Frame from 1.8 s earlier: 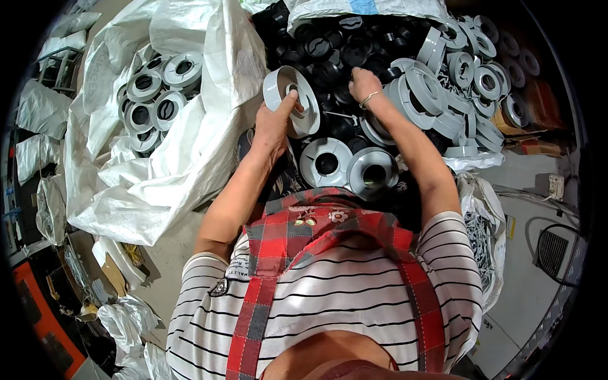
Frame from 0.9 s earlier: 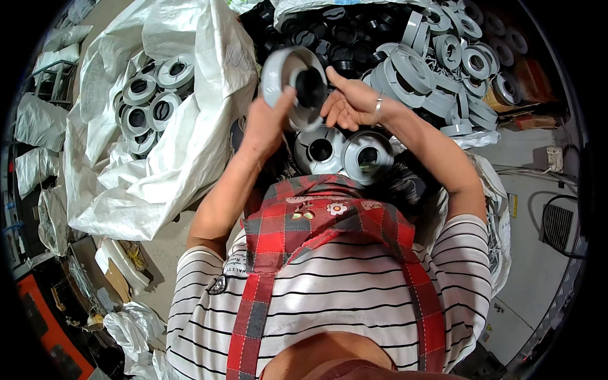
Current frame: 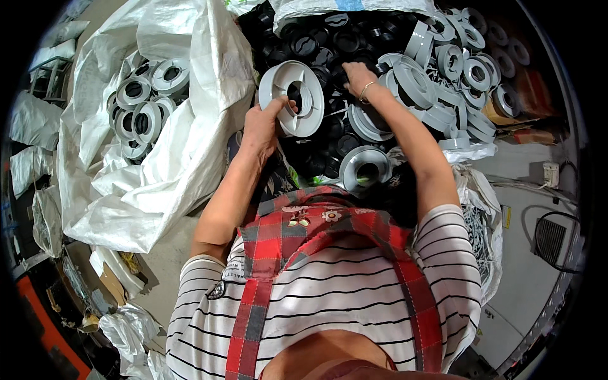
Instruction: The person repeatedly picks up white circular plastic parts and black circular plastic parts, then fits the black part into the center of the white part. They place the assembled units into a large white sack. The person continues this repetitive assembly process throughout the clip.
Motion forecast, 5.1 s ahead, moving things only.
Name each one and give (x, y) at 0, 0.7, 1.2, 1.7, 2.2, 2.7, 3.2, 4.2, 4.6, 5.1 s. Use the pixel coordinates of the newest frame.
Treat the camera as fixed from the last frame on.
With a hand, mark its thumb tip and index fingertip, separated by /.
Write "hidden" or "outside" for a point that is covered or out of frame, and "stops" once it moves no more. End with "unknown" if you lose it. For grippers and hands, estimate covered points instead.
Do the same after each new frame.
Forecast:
white plastic ring: (292, 98) (289, 89) (307, 117) (194, 68) (141, 99) (141, 99) (141, 99) (141, 99) hidden hidden
black plastic cap: (348, 72) (305, 89) (320, 118) (214, 62) hidden hidden hidden hidden hidden hidden
white plastic ring: (414, 84) (414, 84) (414, 84) (414, 84) (303, 92) (277, 84) (311, 102) (133, 79) (150, 83) (150, 83)
black plastic cap: hidden hidden hidden hidden hidden (362, 54) (324, 104) hidden hidden hidden
white plastic ring: (404, 92) (404, 92) (404, 92) (404, 92) (404, 92) (404, 92) (404, 92) (401, 96) (305, 92) (305, 85)
black plastic cap: hidden hidden hidden hidden hidden hidden hidden hidden (353, 60) (320, 80)
left hand: (283, 96)/(288, 98) (312, 107)/(303, 95) (294, 119)/(303, 116) (227, 83)/(206, 75) (305, 84)/(307, 85) (267, 75)/(279, 77) (293, 93)/(307, 94) (249, 76)/(209, 44) (319, 119)/(306, 95) (296, 76)/(305, 76)
right hand: (344, 80)/(347, 72) (306, 101)/(309, 96) (330, 138)/(312, 101) (346, 90)/(361, 65) (325, 118)/(323, 96) (358, 60)/(359, 57) (332, 131)/(321, 80) (388, 107)/(397, 94) (345, 70)/(350, 54) (329, 66)/(331, 63)

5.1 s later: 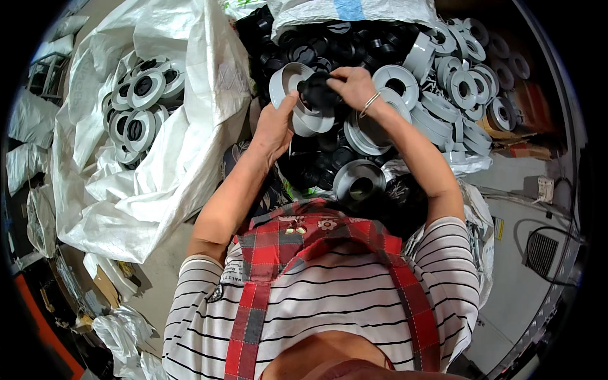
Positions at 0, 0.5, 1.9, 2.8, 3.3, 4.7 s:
white plastic ring: (302, 99) (315, 127) (150, 87) (150, 87) (150, 87) hidden
black plastic cap: (318, 91) (325, 123) (149, 86) (149, 86) (149, 86) hidden
white plastic ring: (385, 114) (385, 114) (274, 107) (317, 138) (312, 146) (115, 68)
black plastic cap: hidden hidden (334, 75) (332, 150) (324, 154) (107, 92)
left hand: (294, 91)/(303, 91) (299, 121)/(313, 121) (276, 98)/(280, 101) (306, 122)/(316, 132) (299, 132)/(310, 137) (191, 85)/(135, 71)
right hand: (328, 79)/(330, 76) (343, 155)/(318, 114) (326, 77)/(332, 75) (342, 151)/(322, 139) (342, 168)/(312, 144) (358, 141)/(374, 124)

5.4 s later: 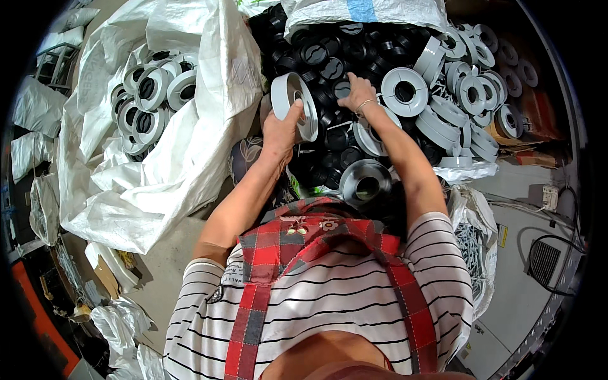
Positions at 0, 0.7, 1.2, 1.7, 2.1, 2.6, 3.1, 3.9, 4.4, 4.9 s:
white plastic ring: (295, 106) (331, 135) (313, 118) (140, 77) (138, 112) (138, 112) (138, 112) (138, 112) (138, 112) hidden
black plastic cap: (343, 89) (345, 141) (331, 126) hidden hidden hidden hidden hidden hidden hidden
white plastic ring: (376, 133) (376, 133) (376, 133) (379, 124) (315, 113) (314, 111) (324, 134) (311, 129) (135, 95) (134, 103)
black plastic cap: hidden hidden hidden hidden hidden (325, 107) (335, 134) (331, 127) (228, 106) (130, 101)
white plastic ring: (366, 185) (366, 185) (366, 185) (366, 185) (366, 185) (366, 185) (366, 185) (366, 185) (362, 174) (301, 128)
left hand: (298, 103)/(300, 104) (316, 130)/(330, 135) (316, 132)/(321, 126) (241, 88)/(208, 69) (296, 111)/(298, 105) (301, 103)/(312, 103) (307, 121)/(319, 125) (313, 141)/(316, 130) (279, 114)/(227, 77) (302, 123)/(305, 128)
right hand: (338, 102)/(349, 70) (363, 160)/(331, 135) (330, 138)/(345, 146) (361, 140)/(374, 127) (342, 83)/(336, 88) (329, 126)/(331, 112) (342, 150)/(328, 110) (327, 138)/(335, 126) (370, 166)/(374, 151) (344, 136)/(358, 127)

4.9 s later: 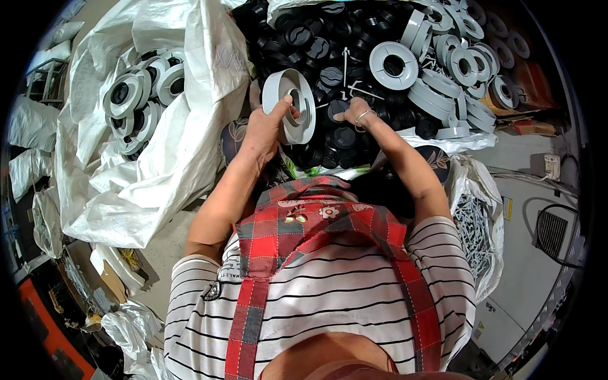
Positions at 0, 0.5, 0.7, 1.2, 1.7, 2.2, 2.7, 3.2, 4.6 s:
white plastic ring: (289, 106) (313, 102) (312, 106) (291, 92) (129, 82) (140, 102) stops
black plastic cap: (338, 111) (330, 102) (328, 110) (314, 95) (138, 59) hidden hidden hidden hidden
white plastic ring: (393, 66) (393, 66) (393, 66) (393, 66) (394, 65) (319, 63) (329, 64) (348, 90) (329, 84)
black plastic cap: hidden hidden hidden hidden hidden (368, 36) (334, 67) (349, 96) (346, 83)
left hand: (288, 100)/(292, 106) (304, 102)/(313, 102) (303, 104)/(313, 105) (298, 98)/(305, 96) (266, 70)/(202, 31) (323, 84)/(311, 82) (309, 63)/(320, 67) (322, 78)/(331, 89) (334, 87)/(333, 85)
right hand: (335, 114)/(349, 104) (331, 119)/(334, 78) (332, 128)/(330, 86) (320, 111)/(324, 94) (382, 88)/(389, 76) (354, 41)/(359, 35) (340, 84)/(340, 65) (363, 114)/(344, 82) (346, 105)/(340, 88)

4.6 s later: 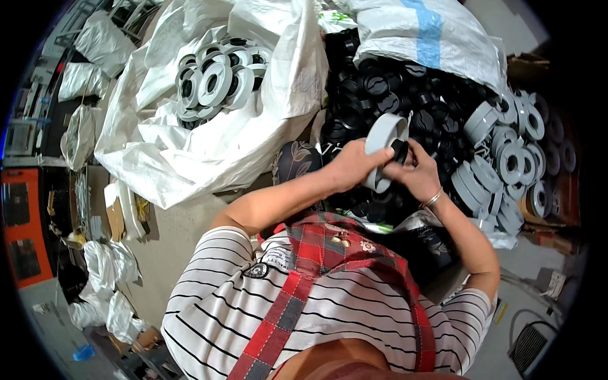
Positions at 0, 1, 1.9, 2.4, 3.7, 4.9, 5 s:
white plastic ring: (478, 119) (393, 150) (319, 150) (366, 142) hidden hidden hidden
black plastic cap: hidden hidden (444, 119) (388, 156) hidden hidden hidden
white plastic ring: (485, 126) (412, 150) (416, 184) (416, 184) (370, 160) (379, 165) (375, 164)
left hand: (388, 151)/(388, 148) (391, 140)/(387, 141) (322, 185)/(331, 148) (366, 154)/(368, 152) (360, 157)/(360, 156) (368, 159)/(377, 159) (371, 165)/(380, 160)
right hand: (393, 170)/(394, 153) (392, 178)/(410, 136) (440, 124)/(446, 118) (382, 174)/(388, 142) (373, 187)/(381, 162) (392, 193)/(393, 153) (382, 191)/(396, 153)

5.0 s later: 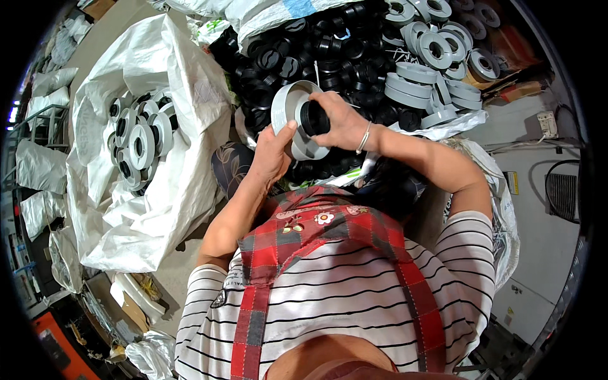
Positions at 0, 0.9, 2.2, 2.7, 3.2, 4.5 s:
white plastic ring: (416, 73) (340, 99) (307, 111) (156, 77) (160, 88) (160, 88)
black plastic cap: hidden hidden (320, 109) (177, 66) hidden hidden
white plastic ring: hidden (405, 94) (405, 94) (405, 94) (311, 111) (302, 100)
left hand: (289, 120)/(298, 113) (313, 137)/(321, 99) (285, 104)/(299, 106) (204, 86)/(176, 86) (307, 129)/(304, 110) (294, 112)/(298, 106)
right hand: (319, 138)/(309, 98) (348, 128)/(340, 101) (332, 126)/(308, 88) (361, 99)/(367, 76) (316, 103)/(312, 88) (316, 104)/(319, 95)

